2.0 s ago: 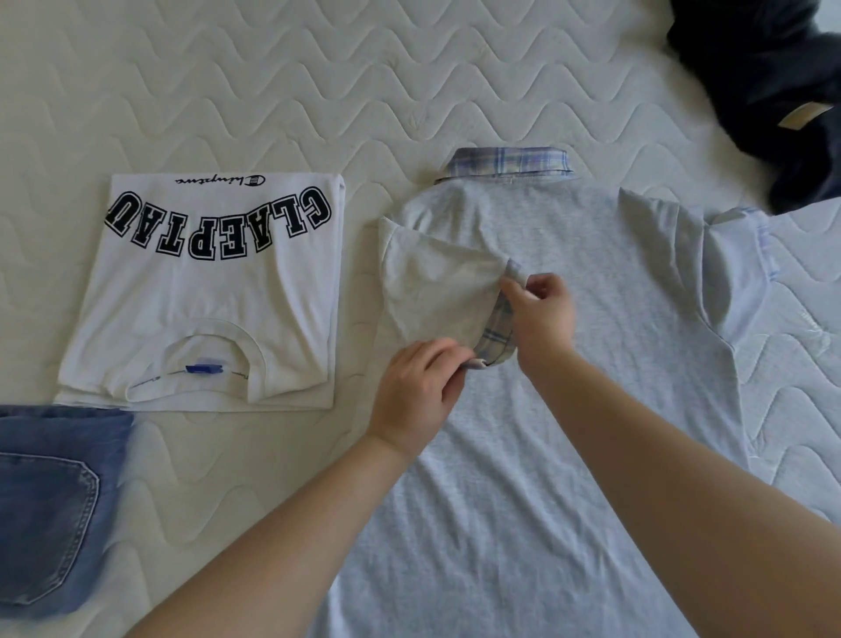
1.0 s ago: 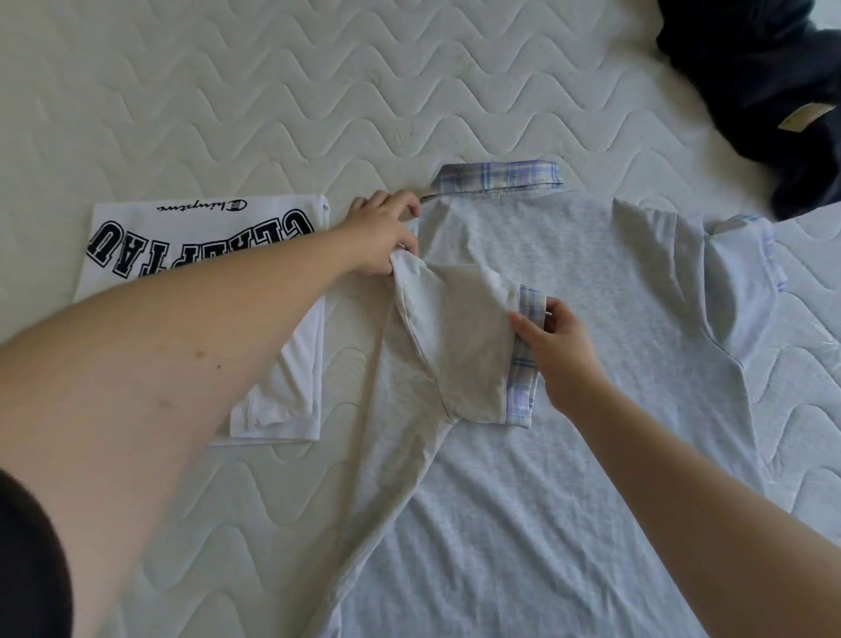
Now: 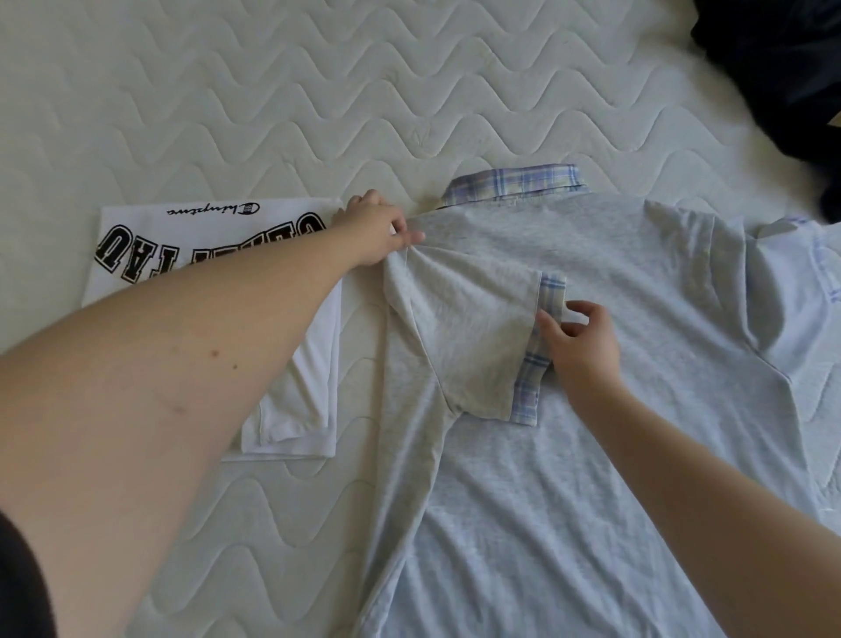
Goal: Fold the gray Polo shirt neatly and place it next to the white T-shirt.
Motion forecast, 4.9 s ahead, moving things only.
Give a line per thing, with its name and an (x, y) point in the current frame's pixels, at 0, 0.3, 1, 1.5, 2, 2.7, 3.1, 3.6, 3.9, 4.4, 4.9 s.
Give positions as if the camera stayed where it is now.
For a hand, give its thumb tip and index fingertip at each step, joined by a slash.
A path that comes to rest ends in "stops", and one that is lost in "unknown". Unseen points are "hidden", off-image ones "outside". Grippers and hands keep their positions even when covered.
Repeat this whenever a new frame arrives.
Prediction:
gray polo shirt with plaid collar: (572, 467) (575, 472) (583, 465) (583, 464) (603, 476) (614, 510) (602, 566) (613, 619) (620, 596) (621, 580) (628, 582)
left hand: (421, 237)/(402, 239) (389, 239)/(377, 233) (412, 227)/(395, 215) (413, 260)/(405, 250) (385, 371)/(380, 377) outside outside outside outside outside outside
right hand: (542, 309)/(568, 302) (526, 334)/(530, 340) (561, 341)/(565, 346) (561, 344)/(583, 336) (465, 457)/(469, 465) (398, 610)/(396, 605) outside outside outside outside outside

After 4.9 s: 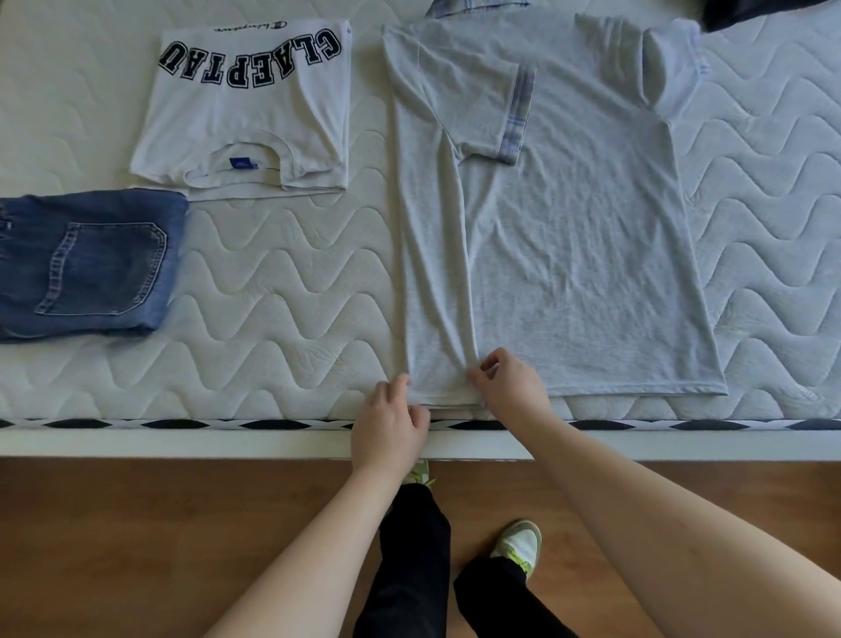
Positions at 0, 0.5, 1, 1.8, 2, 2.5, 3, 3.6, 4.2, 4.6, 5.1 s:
left hand: (410, 401)/(405, 379) (391, 360)/(397, 376) (404, 395)/(411, 399) (441, 374)/(454, 350) (437, 308)/(445, 289) (423, 163)/(420, 132) (406, 101)/(384, 81) (427, 66)/(413, 45) (443, 57)/(418, 22) (557, 105)/(563, 70) (571, 113)/(571, 79)
right hand: (472, 365)/(485, 370) (461, 369)/(474, 384) (455, 384)/(475, 386) (492, 359)/(479, 353) (499, 312)/(489, 308) (507, 194)/(506, 185) (512, 86)/(529, 77) (522, 88)/(545, 89) (550, 88)/(557, 81) (673, 87)/(691, 94) (689, 44)/(670, 77)

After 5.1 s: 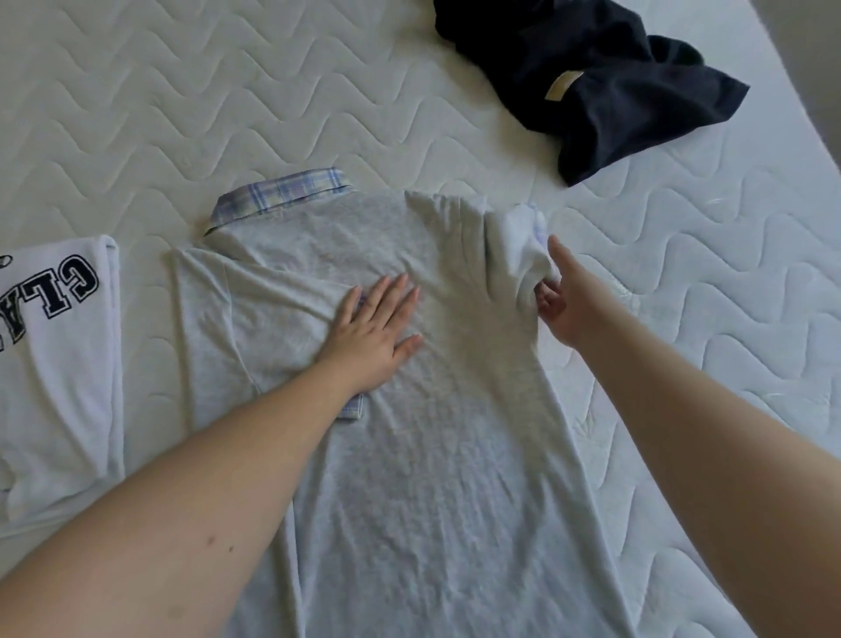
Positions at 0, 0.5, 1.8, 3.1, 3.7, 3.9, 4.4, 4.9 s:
gray polo shirt with plaid collar: (394, 441) (390, 438) (355, 454) (338, 452) stops
left hand: (418, 331)/(412, 281) (408, 310)/(419, 285) (332, 319)/(328, 316) (262, 306)/(248, 313) (429, 234)/(395, 204) (409, 215)/(405, 207) (412, 223)/(381, 211) (385, 220)/(360, 245)
right hand: (542, 237)/(532, 262) (459, 267)/(455, 246) (391, 413)/(387, 399) (339, 419)/(335, 388) (404, 338)/(424, 297) (411, 342)/(429, 300) stops

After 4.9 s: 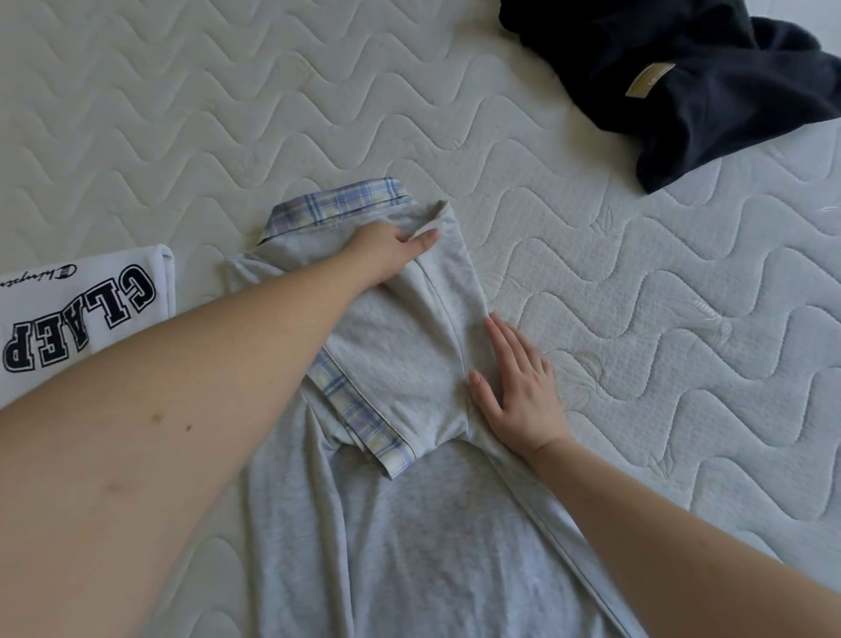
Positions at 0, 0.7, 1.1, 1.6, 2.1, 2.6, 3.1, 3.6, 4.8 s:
gray polo shirt with plaid collar: (388, 480) (396, 482) (402, 489) (417, 503) (430, 535) (403, 541) (405, 535) (396, 523) (401, 522)
left hand: (443, 231)/(413, 256) (372, 339)/(331, 342) (326, 348)/(299, 318) (562, 529)/(561, 564) (573, 571)/(580, 586) (478, 579)/(472, 590) (468, 541)/(452, 523) outside outside
right hand: (474, 370)/(488, 317) (510, 444)/(532, 386) (534, 517)/(550, 451) outside outside outside outside outside outside

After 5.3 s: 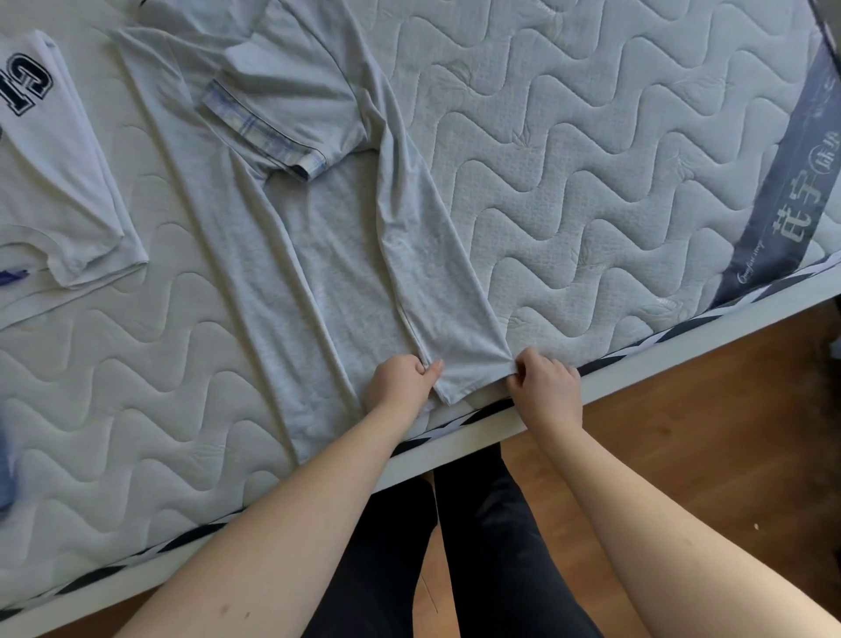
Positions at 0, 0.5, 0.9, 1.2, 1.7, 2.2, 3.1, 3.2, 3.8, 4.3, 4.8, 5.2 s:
gray polo shirt with plaid collar: (331, 208) (336, 210) (323, 197) (319, 188) (309, 193) (309, 194) (315, 198) (312, 198) (312, 180) (316, 196) stops
left hand: (440, 358)/(417, 385) (316, 199)/(323, 214) (308, 137)/(307, 142) (234, 108)/(242, 109) (204, 59)/(224, 105) (192, 61)/(160, 46) outside outside outside (268, 106)/(253, 64) (233, 114)/(226, 123) (220, 112)/(230, 138)
right hand: (513, 374)/(522, 378) (473, 295)/(475, 279) (406, 245)/(401, 208) (404, 244)/(404, 208) (398, 205)/(395, 186) (369, 165)/(367, 135) (367, 86)/(381, 97) (365, 80)/(379, 101) (391, 77)/(401, 76) (319, 139)/(331, 98) (267, 135)/(275, 136) (278, 156)/(268, 135)

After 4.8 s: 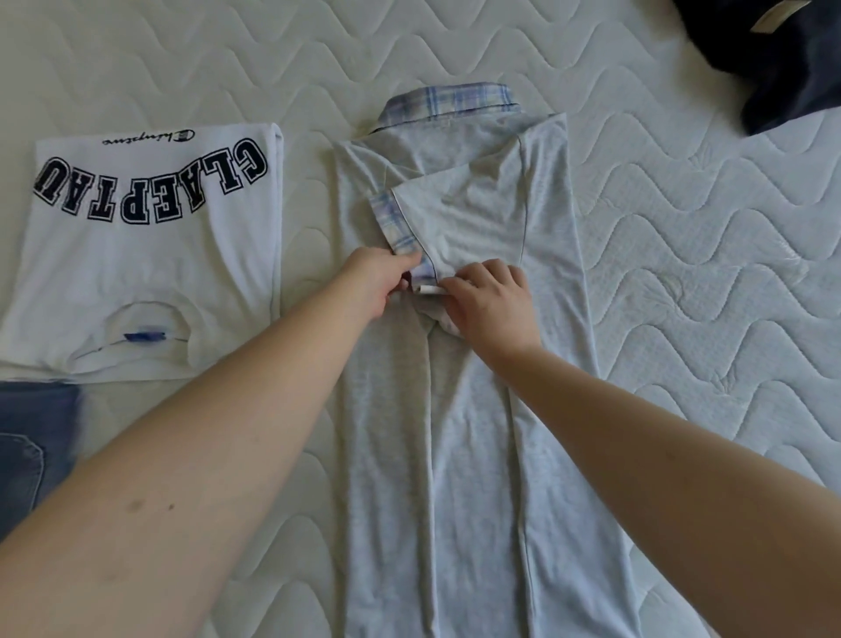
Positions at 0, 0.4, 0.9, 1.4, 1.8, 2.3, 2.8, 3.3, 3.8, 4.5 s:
gray polo shirt with plaid collar: (467, 355) (466, 362) (471, 355) (469, 366) (471, 361) (473, 393) (485, 408) (493, 419) (494, 418) (486, 428)
left hand: (419, 252)/(410, 262) (408, 249)/(405, 271) (459, 312)/(456, 267) (445, 517)/(425, 465) (455, 602)/(429, 540) (464, 608)/(444, 542) (571, 621)/(535, 610) (537, 624)/(541, 607) outside/(552, 627) outside
right hand: (450, 294)/(455, 293) (453, 319)/(449, 292) (461, 396)/(467, 347) (483, 580)/(490, 519) outside/(492, 583) outside/(504, 598) outside/(643, 597) outside/(653, 594) outside outside

